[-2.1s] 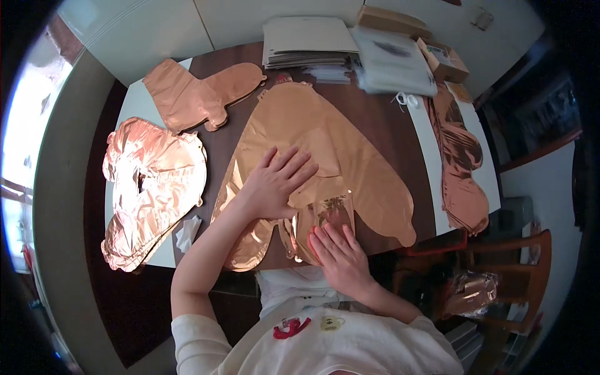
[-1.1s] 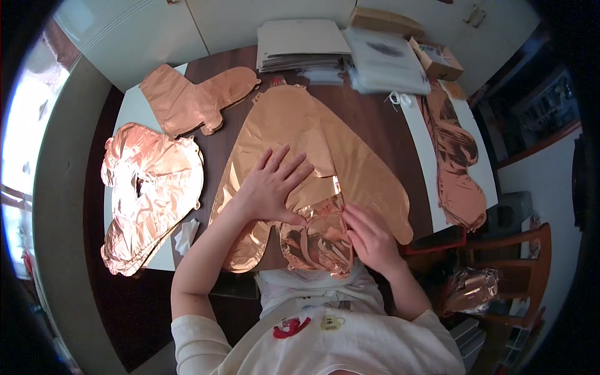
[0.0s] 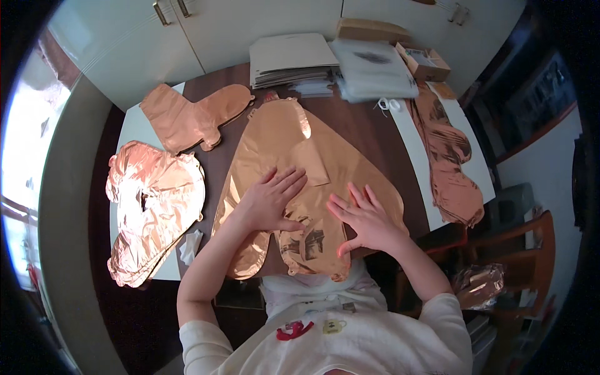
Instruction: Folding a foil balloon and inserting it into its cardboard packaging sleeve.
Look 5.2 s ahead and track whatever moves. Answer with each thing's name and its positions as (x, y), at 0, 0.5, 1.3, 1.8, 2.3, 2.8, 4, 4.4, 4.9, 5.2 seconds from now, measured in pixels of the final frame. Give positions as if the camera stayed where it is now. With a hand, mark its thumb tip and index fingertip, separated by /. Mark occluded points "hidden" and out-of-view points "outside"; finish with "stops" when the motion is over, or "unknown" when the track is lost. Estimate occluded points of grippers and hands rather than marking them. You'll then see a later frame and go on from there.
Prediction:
right hand: (340, 254)/(331, 202) (340, 256)/(332, 203) (341, 241)/(339, 210) (347, 255)/(338, 210) (351, 259)/(346, 252) (354, 268)/(350, 261) (353, 225)/(348, 196) (367, 221)/(363, 195) (393, 203)/(405, 179) (377, 211)/(385, 204)

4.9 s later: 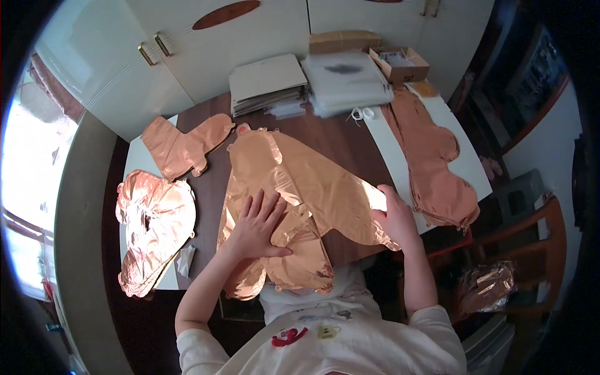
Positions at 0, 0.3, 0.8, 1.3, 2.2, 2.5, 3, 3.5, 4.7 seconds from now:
large rose-gold foil balloon: (289, 202) (279, 204) (277, 209) stops
left hand: (290, 253)/(281, 202) (290, 247)/(281, 202) (288, 197)/(279, 174) (277, 200)/(276, 173) (281, 201)/(275, 172) (282, 162)/(270, 151) (282, 160)/(276, 161) (282, 164)/(275, 164) (283, 165)/(275, 166)
right hand: (372, 211)/(382, 186) (345, 222)/(350, 214) (283, 252)/(282, 247) (332, 218)/(315, 211) (336, 224)/(322, 224) (337, 224)/(323, 224) (335, 221)/(315, 216) (333, 223)/(316, 220) (332, 229)/(330, 228)

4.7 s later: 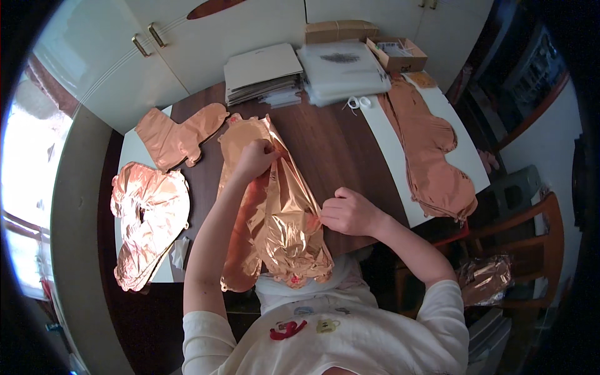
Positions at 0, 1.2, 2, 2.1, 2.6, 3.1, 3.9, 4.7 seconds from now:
left hand: (278, 154)/(270, 154) (274, 137)/(268, 141) (283, 141)/(273, 143) (283, 139)/(273, 141) (280, 158)/(272, 143) (277, 154)/(267, 147) (284, 146)/(279, 148) (291, 136)/(283, 137)
right hand: (329, 218)/(326, 218) (337, 217)/(320, 218) (335, 217)/(320, 217) (335, 218)/(320, 217) (339, 220)/(326, 222) (343, 224)/(331, 227) (330, 224)/(319, 215) unknown

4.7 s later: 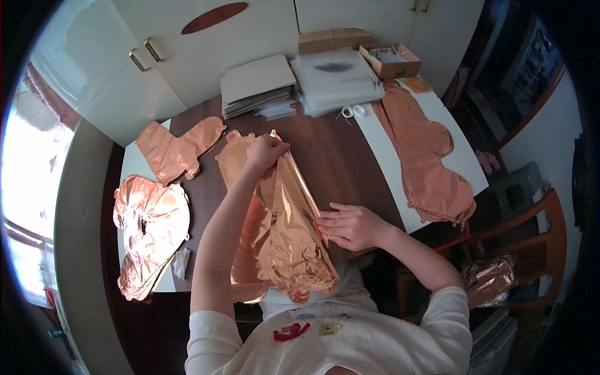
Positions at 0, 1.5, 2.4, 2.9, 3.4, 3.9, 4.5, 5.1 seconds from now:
left hand: (288, 147)/(280, 148) (300, 194)/(287, 142) (303, 202)/(285, 142) (305, 193)/(284, 138) (301, 171)/(280, 132) unknown

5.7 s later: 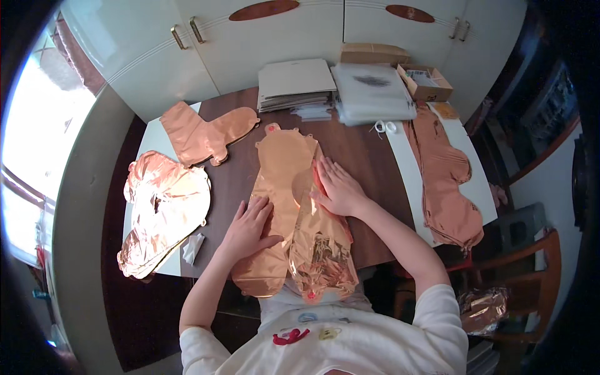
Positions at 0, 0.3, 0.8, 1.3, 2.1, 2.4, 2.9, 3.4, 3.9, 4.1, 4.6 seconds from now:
left hand: (280, 239)/(268, 203) (290, 236)/(280, 199) (282, 232)/(274, 196) (274, 231)/(270, 199) (276, 233)/(272, 202) (246, 250)/(230, 234) (251, 287)/(243, 278) (327, 279)/(321, 263) (278, 217)/(272, 184) (276, 212)/(269, 176) (275, 205)/(266, 170)
right hand: (310, 193)/(322, 160) (310, 195)/(323, 161) (301, 203)/(315, 166) (311, 194)/(321, 160) (301, 234)/(300, 194) (303, 234)/(301, 194) (304, 232)/(303, 191) (312, 224)/(291, 209) (312, 226)/(298, 222) (311, 231)/(298, 223) (311, 231)/(298, 224)

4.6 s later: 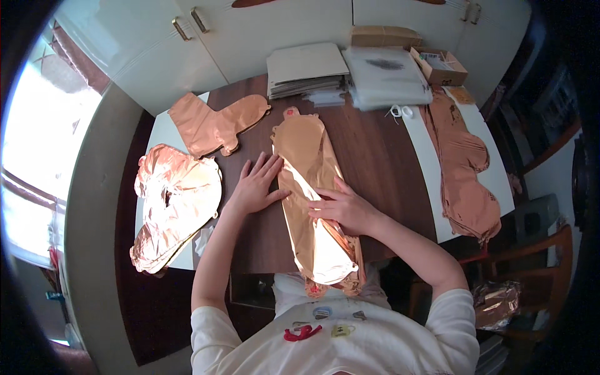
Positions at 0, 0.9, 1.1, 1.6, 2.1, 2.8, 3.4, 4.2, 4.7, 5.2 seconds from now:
left hand: (288, 194)/(279, 157) (294, 230)/(283, 178) (295, 233)/(284, 183) unknown
right hand: (326, 220)/(313, 214) (326, 218)/(315, 213) (326, 217)/(315, 212) (330, 218)/(319, 214) (331, 218)/(321, 213) (330, 218)/(323, 213) (330, 217)/(321, 213) (331, 220)/(321, 213) (313, 231)/(295, 219) (309, 263)/(291, 251)

